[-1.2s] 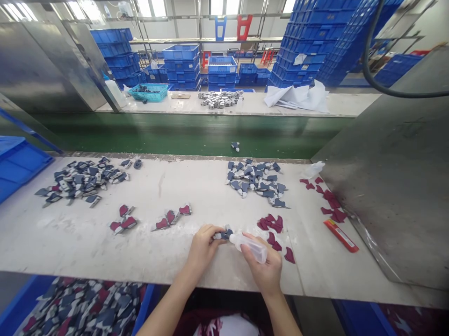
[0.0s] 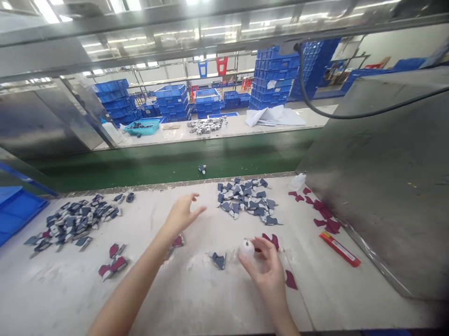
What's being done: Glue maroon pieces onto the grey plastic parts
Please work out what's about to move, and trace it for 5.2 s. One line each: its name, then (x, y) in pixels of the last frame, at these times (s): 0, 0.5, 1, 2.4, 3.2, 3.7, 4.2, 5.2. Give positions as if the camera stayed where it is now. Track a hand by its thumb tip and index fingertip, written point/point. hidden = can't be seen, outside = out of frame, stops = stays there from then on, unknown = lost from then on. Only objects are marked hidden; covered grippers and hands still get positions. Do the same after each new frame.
grey plastic part: (218, 260) (218, 260) (218, 260) (228, 284) (229, 296) (230, 287) (229, 288) (227, 290)
grey plastic part: (202, 169) (202, 170) (209, 198) stops
flat maroon piece: hidden hidden (275, 251) (228, 291) (228, 308) (228, 298) (228, 297) (229, 302)
left hand: (205, 207)/(200, 197) (207, 173)/(204, 171) (210, 240)/(217, 235) (224, 296)/(224, 283) (228, 308)/(224, 293) (227, 303)/(225, 289) (225, 305)/(224, 284) (227, 304)/(224, 288)
right hand: (243, 254)/(255, 242) (270, 253)/(270, 240) (275, 248)/(274, 253) (233, 295)/(234, 300) (232, 306)/(228, 291) (235, 299)/(233, 281) (235, 301)/(228, 286) (237, 293)/(227, 285)

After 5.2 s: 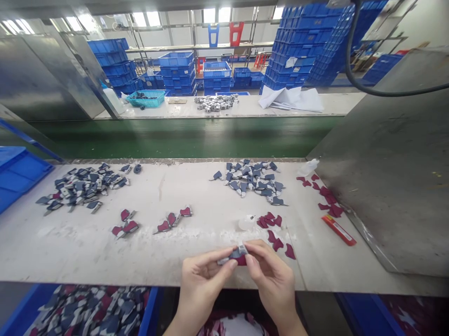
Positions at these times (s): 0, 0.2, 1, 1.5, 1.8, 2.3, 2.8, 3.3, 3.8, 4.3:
grey plastic part: (236, 253) (236, 252) (239, 254) (236, 251) (232, 245) (232, 264) (230, 253) (229, 245) (198, 232) hidden
flat maroon piece: (241, 260) (240, 259) (242, 263) (235, 254) (232, 249) (234, 260) (233, 255) (232, 250) (199, 233) hidden
left hand: (241, 261)/(236, 250) (240, 260)/(235, 249) (240, 268)/(237, 258) (234, 264)/(232, 253) (229, 259)/(229, 244) (234, 269)/(237, 259) (230, 260)/(229, 249) (230, 253)/(227, 243) (194, 231)/(197, 228) (215, 179)/(217, 173)
right hand: (247, 254)/(239, 248) (243, 258)/(237, 246) (243, 256)/(240, 246) (238, 254)/(235, 245) (234, 252)/(233, 238) (238, 262)/(232, 266) (236, 263)/(233, 240) (236, 251)/(229, 240) (224, 249)/(219, 235) (236, 236)/(241, 217)

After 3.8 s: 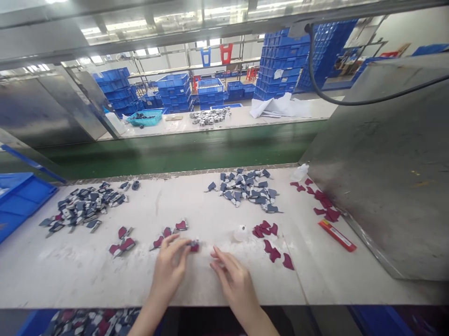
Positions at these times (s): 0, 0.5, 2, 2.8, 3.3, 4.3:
translucent glue bottle: (240, 233) (240, 233) (260, 255) (254, 258) (251, 256) (258, 258)
grey plastic part: (194, 245) hidden (182, 230) stops
grey plastic part: (211, 187) (211, 186) (225, 247) stops
flat maroon piece: (194, 246) hidden (182, 229) stops
left hand: (188, 246)/(192, 242) (210, 190)/(211, 184) (222, 250)/(224, 244) stops
right hand: (218, 263)/(212, 248) (230, 248)/(234, 228) (249, 249)/(249, 245) (245, 255)/(246, 249) (242, 253)/(242, 247) (250, 252)/(247, 253)

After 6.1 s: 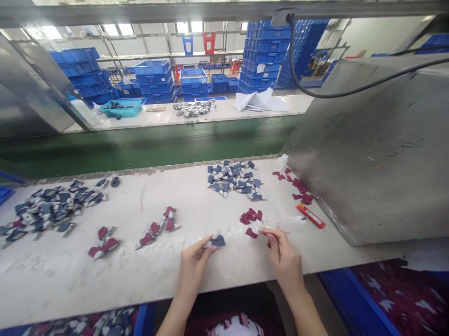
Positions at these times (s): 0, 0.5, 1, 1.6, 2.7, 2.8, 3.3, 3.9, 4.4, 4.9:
grey plastic part: (217, 241) (216, 243) (216, 246) (219, 251) (218, 256) (218, 256) (216, 254) (219, 266) (217, 264) (216, 252)
flat maroon piece: (269, 243) (221, 243) (217, 248) (222, 256) (221, 262) (221, 262) (218, 251) (219, 261) (219, 263) (218, 256)
left hand: (214, 246)/(214, 237) (216, 250)/(215, 238) (219, 254)/(216, 242) (219, 259)/(218, 246) (220, 265)/(218, 252) (219, 264)/(217, 252) (211, 261)/(213, 247) (216, 268)/(220, 258) (218, 268)/(219, 254) (212, 258)/(214, 248)
right hand: (266, 237)/(260, 233) (230, 244)/(219, 236) (223, 247)/(223, 249) (225, 255)/(218, 244) (226, 259)/(215, 252) (226, 258)/(215, 253) (220, 260)/(219, 239) (222, 265)/(220, 262) (226, 262)/(224, 273) (223, 258)/(217, 247)

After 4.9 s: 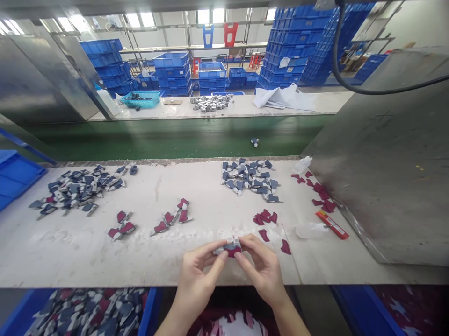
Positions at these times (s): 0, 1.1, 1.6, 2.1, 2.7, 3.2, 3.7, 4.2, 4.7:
translucent glue bottle: (311, 231) (311, 231) (311, 231) (311, 231) (311, 235) (294, 232) (257, 239) stops
grey plastic part: (231, 247) (227, 229) (207, 238) (190, 245) (181, 237) stops
grey plastic part: (255, 142) (255, 142) (255, 142) (231, 140) (227, 234) (223, 234) (224, 230) stops
flat maroon piece: (234, 252) (228, 233) hidden hidden (181, 235) stops
left hand: (227, 252)/(229, 243) (205, 211)/(209, 199) (223, 145)/(219, 144) (218, 150)/(219, 151) (226, 242)/(230, 235) (220, 238)/(225, 234) stops
right hand: (238, 254)/(232, 243) (224, 232)/(224, 228) unknown

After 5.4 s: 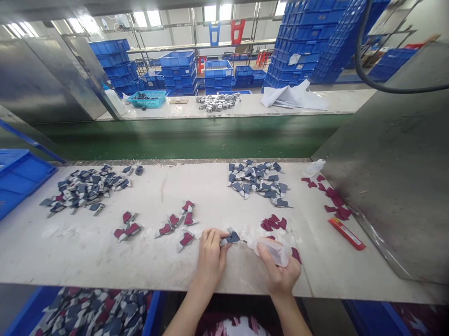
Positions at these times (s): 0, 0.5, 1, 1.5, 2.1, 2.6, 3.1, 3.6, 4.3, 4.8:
translucent glue bottle: (271, 250) (259, 246) (257, 245) (262, 246) (278, 246) (258, 231) stops
grey plastic part: (232, 238) (231, 238) (231, 238) (232, 238) (232, 238) (229, 235) (225, 233) (239, 249) (238, 254) (240, 265)
flat maroon piece: (296, 255) (296, 255) (296, 255) (296, 255) (296, 255) (296, 255) (295, 264) (257, 266) (242, 256) (244, 270)
left hand: (224, 241)/(229, 239) (226, 241)/(229, 239) (226, 242)/(230, 238) (226, 242)/(229, 238) (226, 241)/(229, 238) (225, 239)/(227, 234) (222, 237)/(220, 232) (236, 256)/(232, 241) (236, 260)/(233, 248) (240, 270)/(239, 254)
right hand: (260, 244)/(259, 243) (249, 244)/(248, 240) (247, 244)/(247, 237) (253, 243)/(250, 245) (266, 242)/(269, 238) (251, 233)/(266, 231) (294, 291)/(296, 266) (264, 271)/(258, 267) (244, 262)/(243, 266) (250, 266)/(241, 260)

